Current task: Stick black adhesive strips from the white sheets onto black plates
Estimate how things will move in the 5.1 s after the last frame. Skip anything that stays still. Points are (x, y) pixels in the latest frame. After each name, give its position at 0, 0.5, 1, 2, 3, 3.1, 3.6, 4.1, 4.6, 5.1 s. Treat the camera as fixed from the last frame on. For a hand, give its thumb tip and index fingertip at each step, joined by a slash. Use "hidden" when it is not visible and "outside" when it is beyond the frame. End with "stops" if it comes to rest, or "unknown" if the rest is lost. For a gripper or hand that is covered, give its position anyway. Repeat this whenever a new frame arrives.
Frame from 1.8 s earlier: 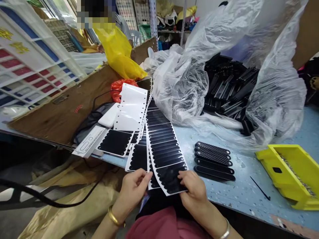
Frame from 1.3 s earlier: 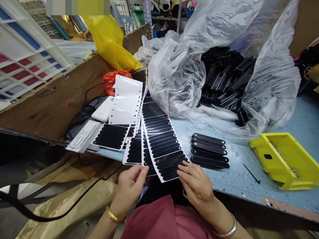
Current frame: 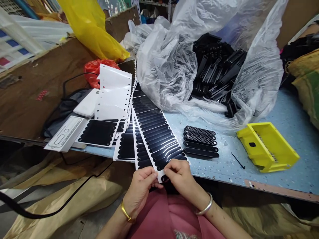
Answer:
white sheet of black adhesive strips: (155, 131) (155, 130) (155, 124) (160, 117) stops
black adhesive strip: (172, 169) (200, 163) (225, 155) (203, 144) (207, 139) (207, 141) (202, 143) stops
left hand: (163, 171)/(161, 178) (158, 170)/(154, 177) (155, 167)/(154, 168) (186, 142)/(189, 141) (186, 142)/(188, 139) (186, 143)/(188, 139) (185, 142)/(189, 139) (185, 142)/(189, 140) (186, 142)/(189, 140) (187, 138)/(189, 140)
right hand: (166, 168)/(166, 176) (216, 165)/(214, 165) (250, 161)/(251, 154) (221, 146)/(222, 145) (230, 143)/(231, 142) (228, 144)/(229, 143) (219, 144)/(219, 143) (215, 144)/(216, 144) stops

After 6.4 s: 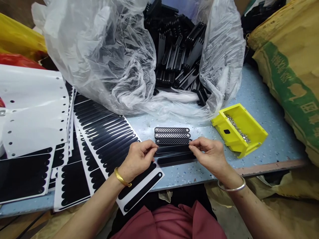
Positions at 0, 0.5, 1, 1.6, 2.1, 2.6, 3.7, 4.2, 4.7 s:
left hand: (157, 148)/(159, 152) (158, 148)/(159, 151) (158, 149)/(160, 151) (156, 148)/(159, 151) (178, 174)/(188, 160) (180, 175)/(185, 157) (180, 177)/(183, 157) stops
right hand: (191, 145)/(189, 146) (192, 145)/(189, 148) (193, 147)/(189, 153) (195, 148)/(191, 156) (194, 148)/(190, 155) (190, 146)/(190, 146) stops

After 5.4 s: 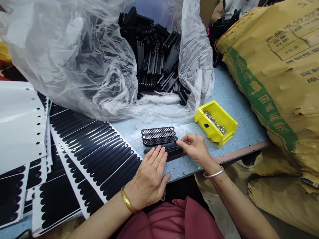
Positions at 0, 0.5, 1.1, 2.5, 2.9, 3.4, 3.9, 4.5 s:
white sheet of black adhesive strips: (89, 144) (89, 144) (89, 144) (89, 168) (88, 169) (93, 164) (91, 165) (93, 162)
black adhesive strip: hidden hidden hidden (126, 198) (126, 198) (129, 192) (127, 193) (134, 188)
left hand: (168, 174)/(171, 155) (177, 178)/(177, 156) (161, 167)/(164, 151) (108, 220)/(117, 213) (112, 217)/(121, 219) (111, 211)/(119, 214) (108, 208)/(114, 219) (97, 213)/(105, 217)
right hand: (177, 140)/(182, 144) (177, 141)/(179, 150) (178, 142)/(182, 152) (132, 199)/(132, 202) (113, 214)/(124, 212) (120, 210)/(120, 208) (111, 211)/(120, 207) (143, 184)/(143, 180)

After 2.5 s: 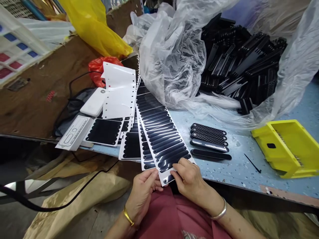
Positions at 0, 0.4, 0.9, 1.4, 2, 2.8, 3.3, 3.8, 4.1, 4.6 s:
white sheet of black adhesive strips: (159, 131) (159, 131) (160, 130) (159, 130) (158, 129) (159, 117) stops
black adhesive strip: (174, 164) (174, 164) (176, 162) (177, 161) (190, 158) (219, 141) (220, 136) (224, 134) (226, 133) (222, 132)
left hand: (162, 170)/(163, 171) (164, 170)/(167, 176) (163, 167)/(165, 173) (164, 163)/(164, 172) (155, 162)/(155, 169) (187, 138)/(186, 139) (205, 130)/(200, 133) (209, 131)/(206, 134) (209, 128)/(205, 131) (208, 127)/(202, 130)
right hand: (174, 169)/(172, 171) (163, 170)/(169, 173) (166, 170)/(165, 169) (162, 167)/(166, 168) (197, 159)/(195, 157) (244, 150)/(245, 148) (240, 140)/(237, 139) (253, 134)/(244, 133) (257, 133)/(248, 133) (243, 135)/(240, 134)

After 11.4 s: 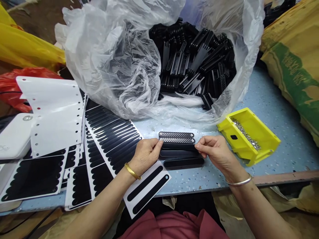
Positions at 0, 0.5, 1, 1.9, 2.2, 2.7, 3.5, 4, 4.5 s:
left hand: (163, 141)/(155, 153) (163, 142)/(155, 153) (163, 142)/(156, 153) (163, 142)/(155, 152) (163, 142)/(156, 152) (163, 142)/(155, 152) (196, 171)/(200, 153) (167, 163)/(175, 150) (125, 210)/(126, 219)
right hand: (194, 145)/(200, 151) (194, 144)/(200, 150) (195, 145)/(199, 151) (194, 145)/(199, 150) (194, 144)/(199, 150) (199, 141)/(202, 144) (197, 144)/(196, 151) (197, 144)/(198, 153) (210, 153)/(204, 148)

